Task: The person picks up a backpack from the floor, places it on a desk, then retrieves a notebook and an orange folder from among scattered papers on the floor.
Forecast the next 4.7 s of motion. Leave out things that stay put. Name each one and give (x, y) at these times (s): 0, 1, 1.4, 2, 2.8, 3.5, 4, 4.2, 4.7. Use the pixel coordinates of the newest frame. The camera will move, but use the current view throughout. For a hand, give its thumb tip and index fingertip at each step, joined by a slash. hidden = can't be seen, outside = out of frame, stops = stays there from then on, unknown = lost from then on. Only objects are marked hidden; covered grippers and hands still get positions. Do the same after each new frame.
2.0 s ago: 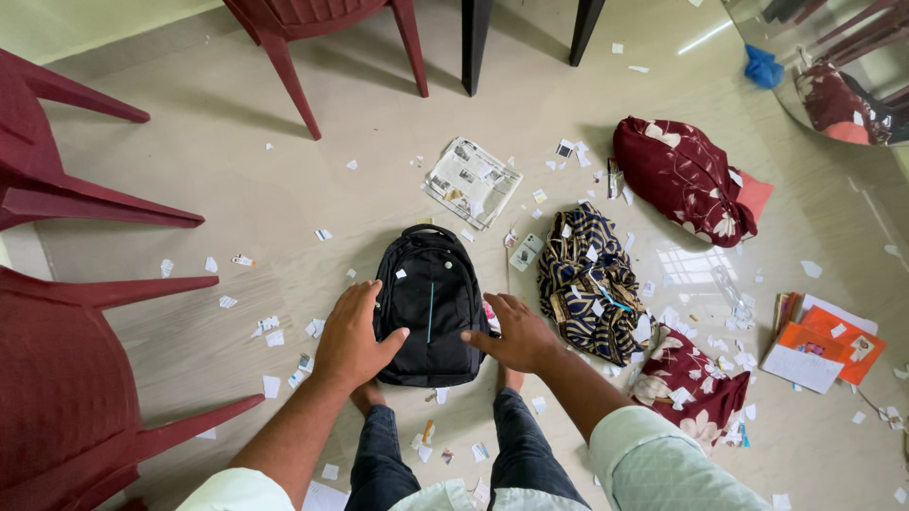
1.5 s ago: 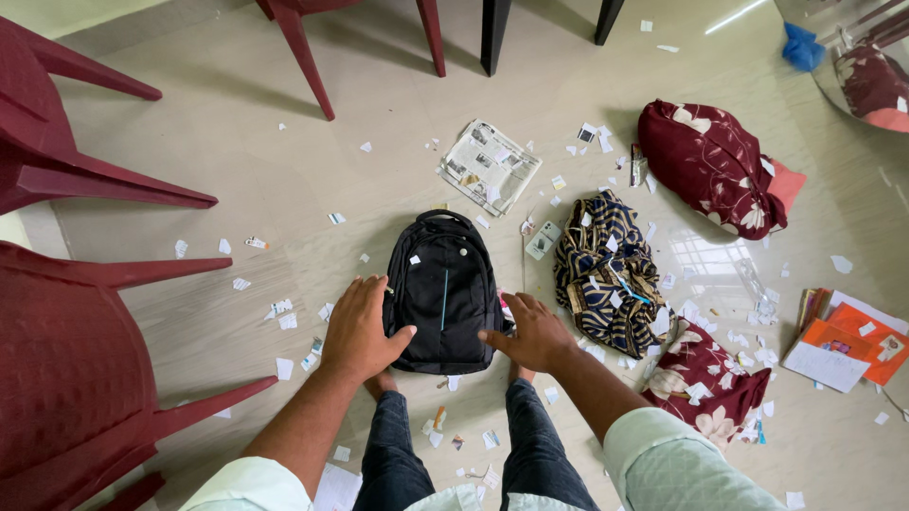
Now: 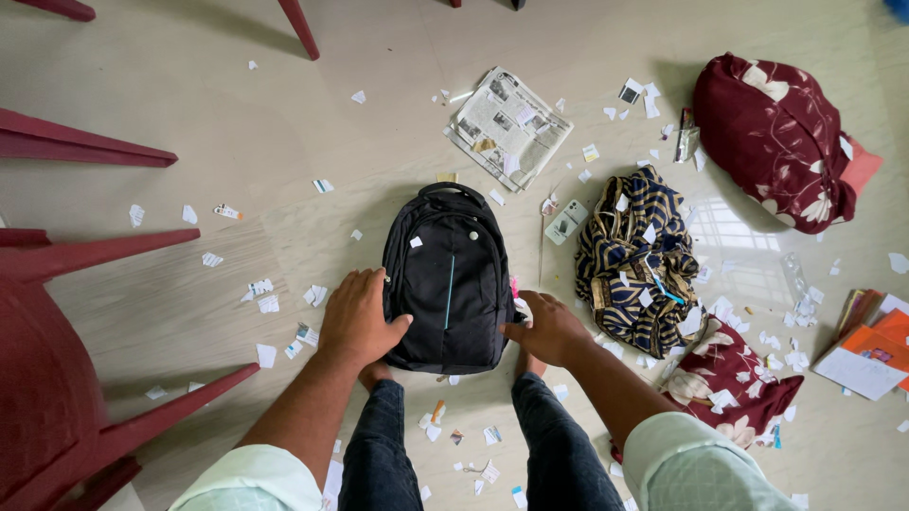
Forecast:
black backpack with a blue stripe: (449, 282) (449, 282) (449, 282) (449, 281) (451, 300) (466, 267) (469, 239) (467, 226) (458, 218)
left hand: (405, 319)/(378, 270) (409, 291)/(382, 255) (406, 293)/(383, 261) (405, 286)/(389, 276) (372, 306)/(369, 293) (374, 276)/(368, 260) (352, 249)/(351, 230) (343, 240)/(346, 222) (333, 239)/(325, 210)
right hand: (503, 328)/(524, 292) (492, 325)/(512, 297) (487, 322)/(506, 294) (493, 306)/(500, 292) (515, 316)/(517, 306) (533, 306)/(541, 298) (549, 262)/(554, 245) (555, 252)/(560, 235) (555, 246)/(566, 223)

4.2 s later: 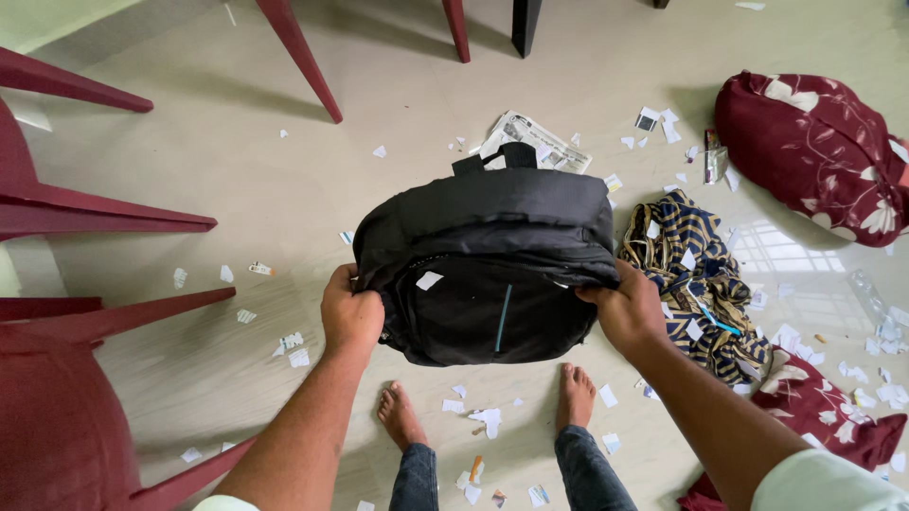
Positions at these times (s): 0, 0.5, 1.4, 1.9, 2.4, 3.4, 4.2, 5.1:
black backpack with a blue stripe: (486, 270) (473, 259) (465, 188) (377, 79) outside outside outside hidden
left hand: (366, 293)/(370, 276) (354, 292)/(347, 265) (304, 180)/(306, 172) (149, 59)/(179, 56) outside outside outside unknown
right hand: (583, 290)/(587, 272) (581, 284)/(589, 259) (599, 234)/(607, 207) (607, 151)/(628, 93) (587, 44)/outside outside outside outside

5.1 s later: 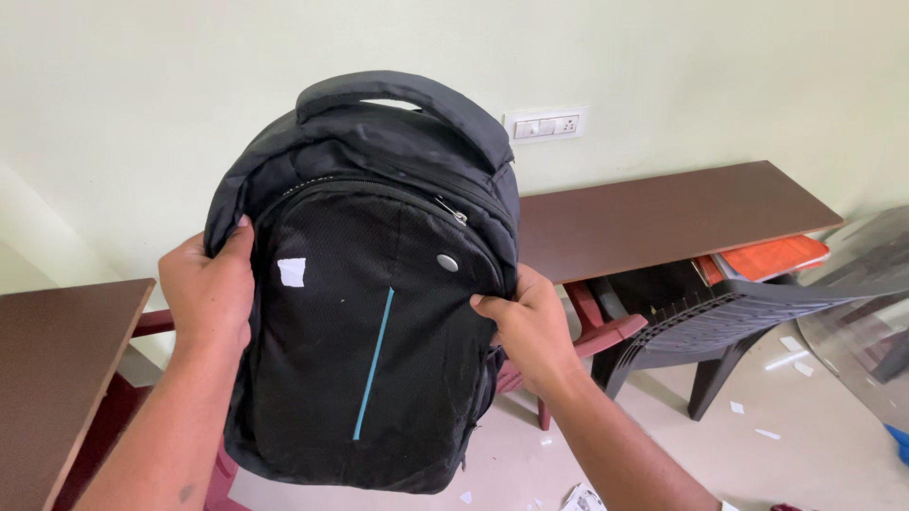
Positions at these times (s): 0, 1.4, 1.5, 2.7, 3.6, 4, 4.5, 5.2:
black backpack with a blue stripe: (369, 295) (458, 358) (466, 353) (686, 214) (704, 186) (714, 178) (705, 207) (717, 207)
left hand: (246, 218)/(255, 249) (346, 321)/(353, 353) (357, 321)/(368, 355) (721, 97)/(701, 103) (757, 56)/(742, 62) (769, 73)/(744, 62) (773, 192)/(743, 179) (799, 249)/(737, 196)
right hand: (475, 296)/(471, 280) (605, 380)/(586, 364) (613, 378)/(596, 362) (871, 231)/(844, 211) (842, 182)/(818, 196) (833, 186)/(815, 205) (814, 217)/(798, 224) (819, 216)/(879, 185)

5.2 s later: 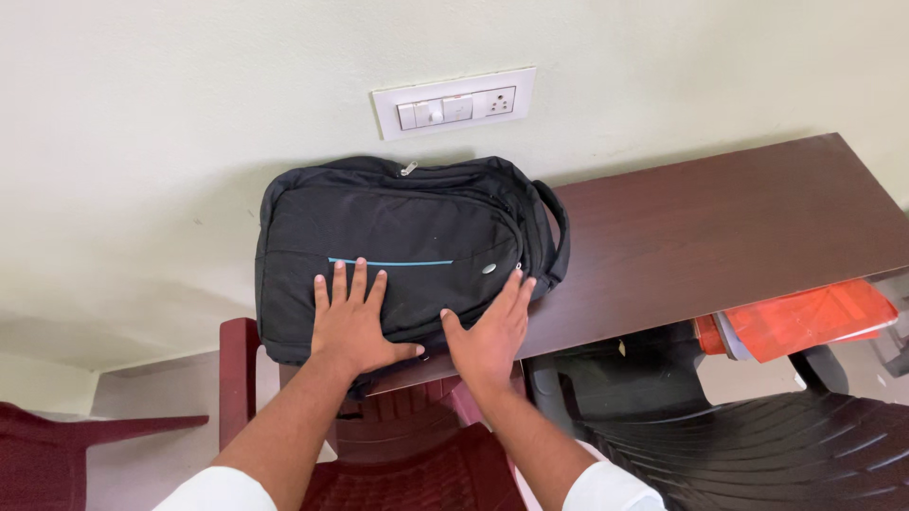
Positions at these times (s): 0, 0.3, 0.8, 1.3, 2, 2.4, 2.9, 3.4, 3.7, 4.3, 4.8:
left hand: (419, 356)/(376, 270) (423, 350)/(378, 269) (424, 346)/(383, 265) (424, 353)/(380, 277) (424, 385)/(411, 316) (490, 399)/(494, 314) (587, 458)/(601, 358) outside/(820, 510) outside outside outside
right hand: (448, 313)/(520, 272) (446, 313)/(466, 269) (435, 330)/(453, 287) (440, 366)/(461, 304) (474, 427)/(523, 366) (526, 469)/(597, 417) outside outside outside outside outside

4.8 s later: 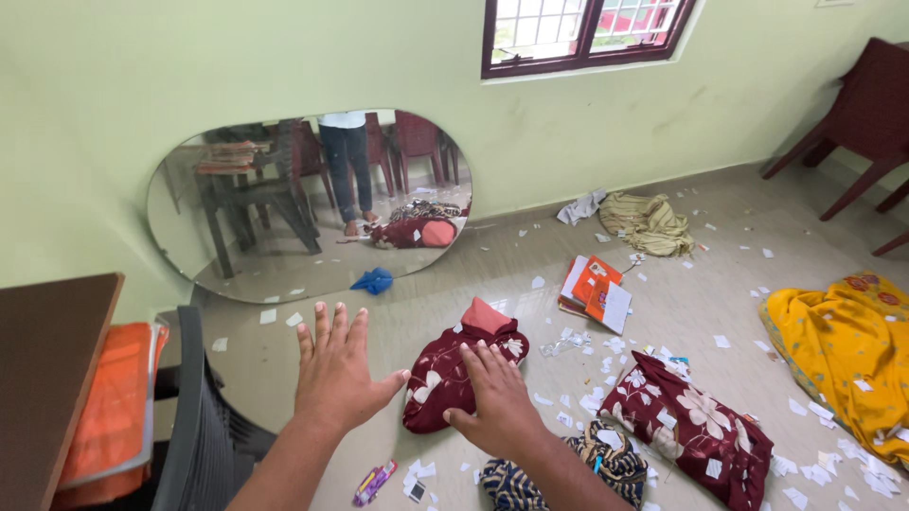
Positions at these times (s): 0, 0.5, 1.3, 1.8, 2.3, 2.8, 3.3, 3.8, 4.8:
left hand: (404, 377)/(357, 309) (392, 296)/(368, 232) (422, 255)/(409, 200) (478, 258)/(466, 204) (520, 246)/(512, 195) (565, 200)/(573, 153) (616, 170)/(636, 123) (644, 164)/(665, 121) (680, 182)/(699, 139)
right hand: (449, 416)/(468, 344) (435, 326)/(471, 275) (466, 292)/(509, 260) (523, 294)/(561, 257) (556, 284)/(595, 256) (595, 241)/(637, 218) (645, 218)/(700, 203) (663, 220)/(721, 211) (695, 217)/(744, 212)

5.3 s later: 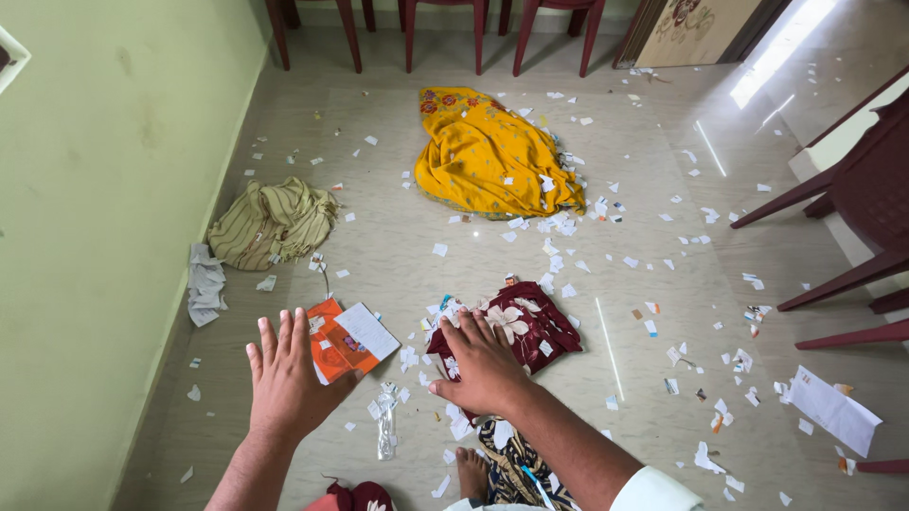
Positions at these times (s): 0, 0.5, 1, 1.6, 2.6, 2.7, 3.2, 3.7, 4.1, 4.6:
left hand: (358, 374)/(296, 307) (362, 361)/(296, 305) (352, 347)/(285, 299) (323, 332)/(262, 294) (278, 320)/(221, 283) (275, 317)/(217, 282) (285, 291)/(224, 268) (301, 275)/(247, 257) (311, 283)/(262, 266) (275, 303)/(233, 281)
right hand: (434, 388)/(446, 315) (440, 359)/(446, 293) (418, 343)/(421, 282) (383, 311)/(384, 262) (338, 306)/(341, 258) (337, 301)/(339, 254) (335, 276)/(336, 237) (359, 263)/(354, 232) (359, 263)/(353, 236) (326, 282)/(333, 253)

